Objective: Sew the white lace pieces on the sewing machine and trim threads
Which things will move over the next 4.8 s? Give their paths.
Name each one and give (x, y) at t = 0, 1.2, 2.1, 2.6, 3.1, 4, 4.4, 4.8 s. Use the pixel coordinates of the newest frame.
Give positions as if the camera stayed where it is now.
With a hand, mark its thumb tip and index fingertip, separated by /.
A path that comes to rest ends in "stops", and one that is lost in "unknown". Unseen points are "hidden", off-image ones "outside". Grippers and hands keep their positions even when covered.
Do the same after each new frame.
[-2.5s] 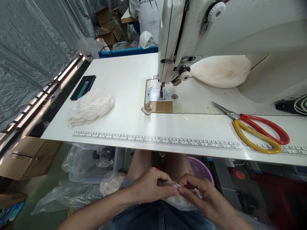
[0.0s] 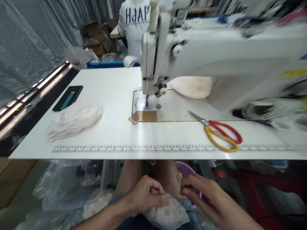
scissors with red and yellow handles: (216, 130) (196, 212) hidden hidden (194, 203) (192, 193) (192, 194) (204, 214)
white lace piece with sheer lining: (167, 212) (159, 210) (158, 207) (159, 207) (163, 207) (173, 210) (174, 211) (171, 209)
left hand: (174, 203)/(163, 204) (164, 204)/(163, 201) (163, 198)/(162, 196) (164, 198)/(163, 195) (170, 201)/(166, 197) (180, 200)/(176, 202) (180, 196)/(176, 202) (177, 198)/(173, 199)
right hand: (184, 189)/(183, 192) (206, 225)/(192, 198) unknown

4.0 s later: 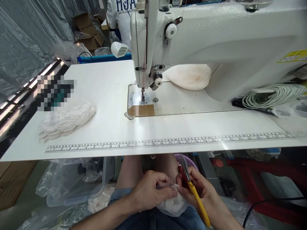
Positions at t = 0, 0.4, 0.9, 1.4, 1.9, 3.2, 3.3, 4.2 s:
scissors with red and yellow handles: (191, 185) (191, 186) (203, 203) (200, 206) (198, 205) hidden hidden (225, 125)
white lace piece with sheer lining: (173, 203) (173, 203) (170, 202) (171, 203) (169, 201) (165, 202) (164, 202) (163, 200)
left hand: (179, 192)/(175, 194) (179, 189)/(176, 194) (176, 191)/(172, 192) (174, 193)/(171, 194) (172, 190)/(169, 192) (172, 192)/(170, 190) (171, 193)/(168, 192) (165, 195)/(165, 197)
right hand: (174, 192)/(181, 183) (175, 192)/(182, 183) (201, 213)/(196, 190) (200, 219)/(198, 207) (196, 216)/(199, 209) unknown

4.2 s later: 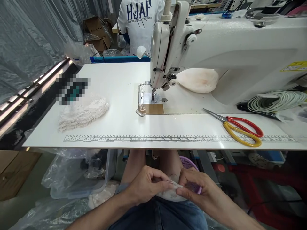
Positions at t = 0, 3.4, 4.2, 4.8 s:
white lace piece with sheer lining: (173, 190) (168, 185) (160, 192) (161, 191)
left hand: (176, 185)/(175, 188) (177, 183)/(171, 180) (165, 194)/(163, 190) (158, 193)/(161, 191)
right hand: (175, 186)/(183, 193) (192, 171)/(186, 164) (163, 184)/(168, 189) (165, 181)/(171, 187)

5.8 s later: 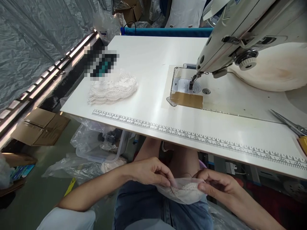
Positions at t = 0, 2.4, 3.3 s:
white lace piece with sheer lining: (185, 190) (140, 35) (145, 52)
left hand: (176, 188)/(179, 189) (124, 30)/(117, 23) (122, 74)/(125, 77)

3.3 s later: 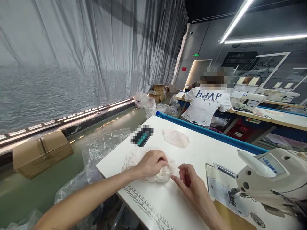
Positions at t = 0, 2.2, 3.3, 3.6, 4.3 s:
white lace piece with scalloped edge: (153, 165) outside outside outside hidden
left hand: (166, 162)/(167, 166) outside unknown
right hand: (173, 175)/(177, 172) outside outside outside unknown

